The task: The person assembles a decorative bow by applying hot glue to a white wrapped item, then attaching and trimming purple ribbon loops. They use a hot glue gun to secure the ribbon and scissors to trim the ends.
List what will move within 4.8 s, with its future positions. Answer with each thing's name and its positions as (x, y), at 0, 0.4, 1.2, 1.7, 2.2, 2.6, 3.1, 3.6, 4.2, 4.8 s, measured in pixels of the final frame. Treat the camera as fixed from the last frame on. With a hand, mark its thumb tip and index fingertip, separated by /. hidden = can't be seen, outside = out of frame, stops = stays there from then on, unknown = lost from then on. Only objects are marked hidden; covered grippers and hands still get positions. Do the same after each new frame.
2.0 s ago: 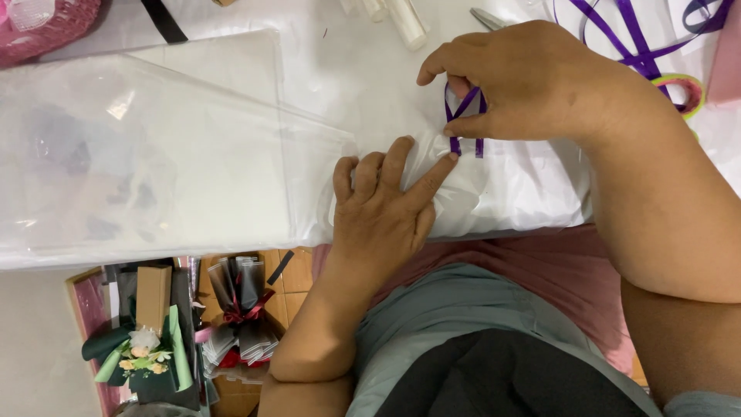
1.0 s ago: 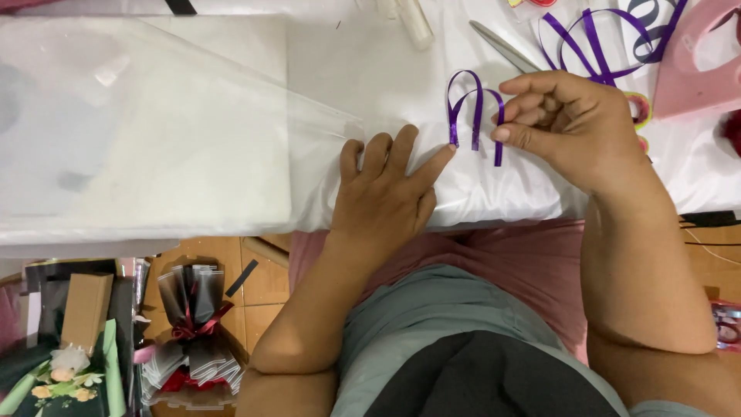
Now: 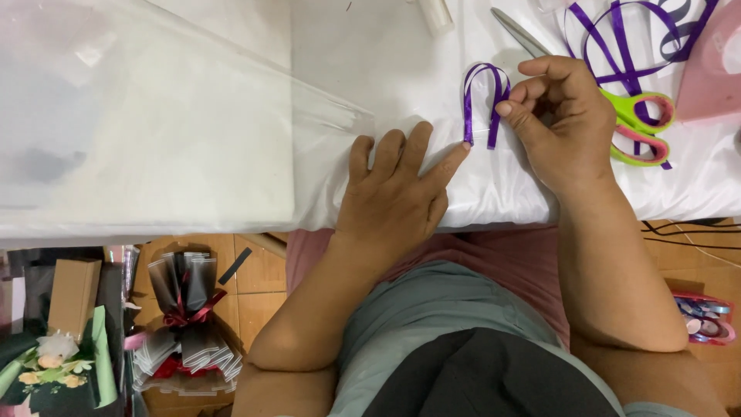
right hand: (499, 102)/(525, 73) (501, 105)/(517, 85) (507, 141)/(512, 125) (513, 125)/(515, 114) (522, 125)/(526, 113) (550, 134)/(521, 128) (557, 133)/(516, 124) (560, 133)/(524, 120) (547, 126)/(508, 118) (553, 132)/(512, 116)

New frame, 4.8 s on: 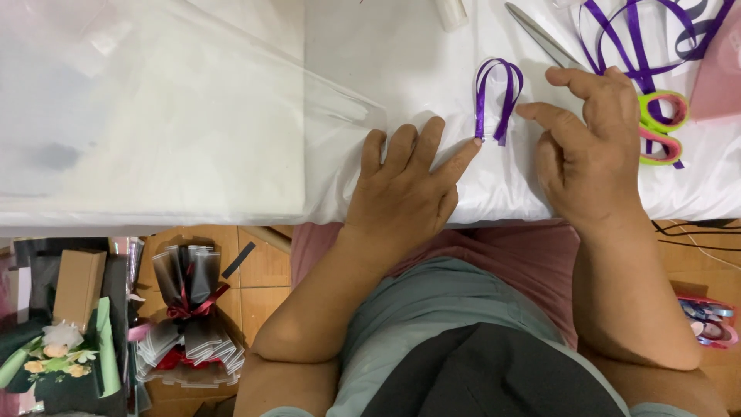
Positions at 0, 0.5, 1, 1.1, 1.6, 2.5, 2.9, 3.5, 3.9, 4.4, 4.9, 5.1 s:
green-handled scissors: (584, 72) (584, 72) (584, 72) (584, 72) (584, 72) (584, 72) (584, 72) (584, 72) (578, 88) (591, 87) (596, 82) (601, 81)
left hand: (442, 173)/(472, 142) (442, 173)/(473, 142) (439, 172)/(472, 143) (442, 174)/(473, 142) (444, 172)/(476, 139) (260, 58)/(251, 24) unknown
right hand: (563, 129)/(522, 112) (519, 125)/(495, 135) (555, 140)/(523, 128) (559, 146)/(535, 122) (562, 155)/(547, 128) (571, 161)/(574, 115) (566, 161)/(576, 119) (568, 163)/(574, 117) (617, 151)/(628, 110) (660, 144)/(654, 94) (659, 117)/(649, 87) (649, 97)/(662, 90)

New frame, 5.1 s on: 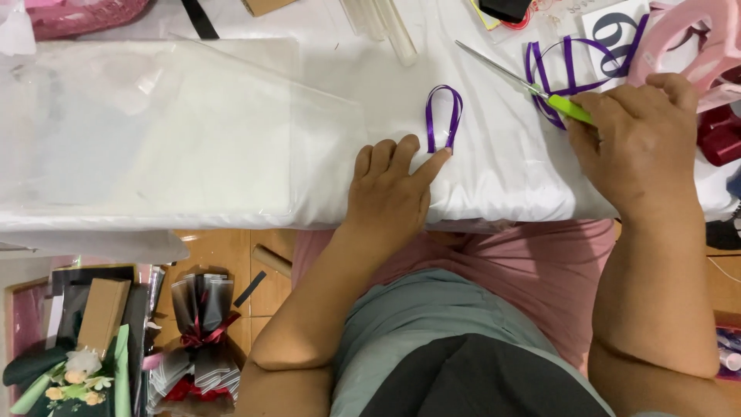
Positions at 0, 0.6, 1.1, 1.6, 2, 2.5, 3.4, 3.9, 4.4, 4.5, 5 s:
green-handled scissors: (555, 102) (675, 75) (497, 102) (478, 101) (514, 87) (489, 100) (490, 99) (460, 102) (463, 107) (453, 108) (446, 105)
left hand: (414, 181)/(444, 153) (415, 178)/(436, 147) (417, 184)/(427, 149) (416, 187)/(426, 150) stops
right hand: (577, 108)/(583, 100) (628, 96)/(677, 82) (458, 127)/(492, 105) (446, 129)/(474, 106) (471, 118)/(504, 90) (455, 122)/(484, 98) (456, 121)/(485, 99) (429, 123)/(455, 102) (431, 129)/(456, 107) (428, 131)/(451, 109) (423, 129)/(448, 107)

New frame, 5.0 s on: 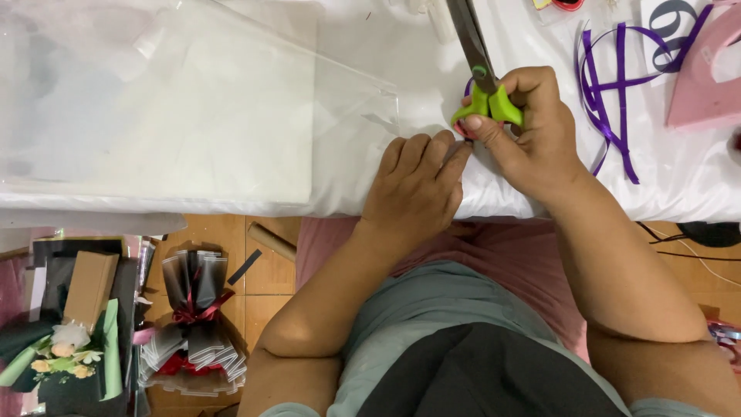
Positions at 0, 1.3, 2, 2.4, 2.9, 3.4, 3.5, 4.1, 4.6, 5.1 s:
green-handled scissors: (485, 89) (528, 86) (549, 83) (529, 79) (527, 85) (528, 80) (503, 81) (492, 77) (630, 102) (623, 114)
left hand: (451, 177)/(465, 144) (451, 174)/(466, 145) (452, 176)/(468, 144) (452, 176)/(467, 144) (452, 175)/(467, 145) (453, 175)/(468, 145) (453, 174)/(467, 145) (453, 175)/(468, 146) (458, 170)/(464, 126) (460, 174)/(493, 147)
right hand: (473, 116)/(505, 93) (508, 109)/(543, 88) (514, 109)/(551, 89) (507, 104)/(542, 84) (510, 107)/(542, 87) (495, 111)/(535, 89) (480, 113)/(515, 90) (480, 105)/(511, 82) (631, 128)/(652, 99) (571, 159)/(591, 132)

